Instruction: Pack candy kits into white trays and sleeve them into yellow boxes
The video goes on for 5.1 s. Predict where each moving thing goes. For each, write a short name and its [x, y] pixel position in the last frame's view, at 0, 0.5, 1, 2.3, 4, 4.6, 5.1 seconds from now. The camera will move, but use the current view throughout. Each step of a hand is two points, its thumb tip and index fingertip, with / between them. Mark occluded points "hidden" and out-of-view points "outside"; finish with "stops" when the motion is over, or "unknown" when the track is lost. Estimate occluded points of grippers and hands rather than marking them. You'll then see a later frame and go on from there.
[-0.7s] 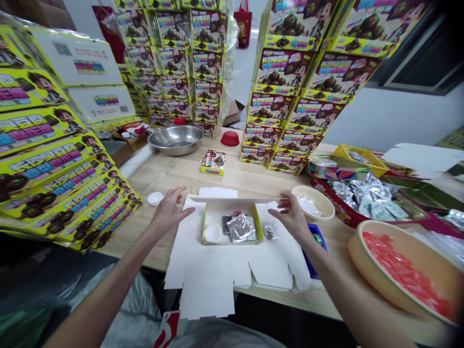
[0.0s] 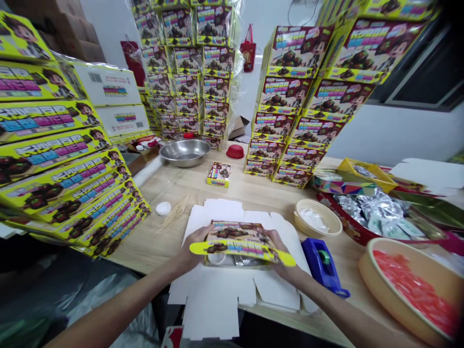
yellow candy kit box: [239, 244] [237, 239] [237, 225] [237, 223] [252, 231] [252, 239] [246, 225]
left hand: [212, 242]/[217, 226] [214, 238]/[217, 222] [223, 220]/[219, 213] [208, 208]/[211, 211] [258, 232]/[263, 222] [264, 245]/[269, 234] [266, 229]/[262, 212]
right hand: [263, 249]/[260, 231] [259, 252]/[259, 224] [273, 215]/[271, 209] [262, 228]/[260, 220] [349, 299]/[340, 300] [278, 245]/[272, 253] [272, 239]/[269, 239]

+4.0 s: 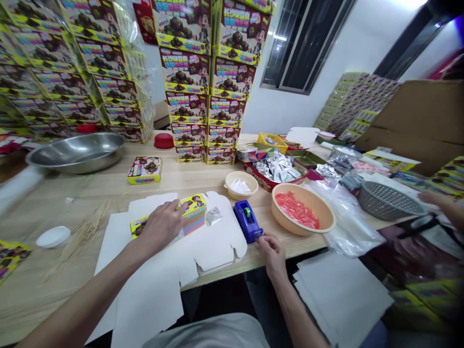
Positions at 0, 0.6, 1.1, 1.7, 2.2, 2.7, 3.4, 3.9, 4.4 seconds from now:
yellow candy kit box: [178, 218] [176, 227] [170, 216] [181, 219] [179, 221] [177, 227] [175, 218] [130, 155] [134, 158]
left hand: [183, 217]/[188, 206] [187, 227]/[193, 215] [191, 211]/[186, 197] [168, 218]/[167, 208] [151, 231]/[159, 215] [150, 246]/[162, 226] [159, 241]/[153, 229] [134, 157]/[135, 151] [156, 179]/[152, 168]
right hand: [261, 236]/[258, 239] [197, 222]/[196, 230] [192, 218]/[192, 219] [257, 226]/[258, 228] [261, 243]/[262, 245] [157, 246]/[160, 256] [177, 247]/[179, 243] unknown

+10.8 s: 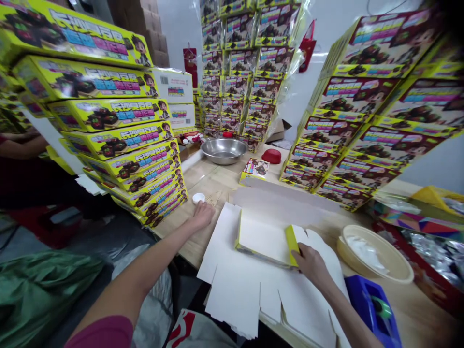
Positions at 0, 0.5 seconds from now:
yellow box with white interior: [268, 235] [256, 234]

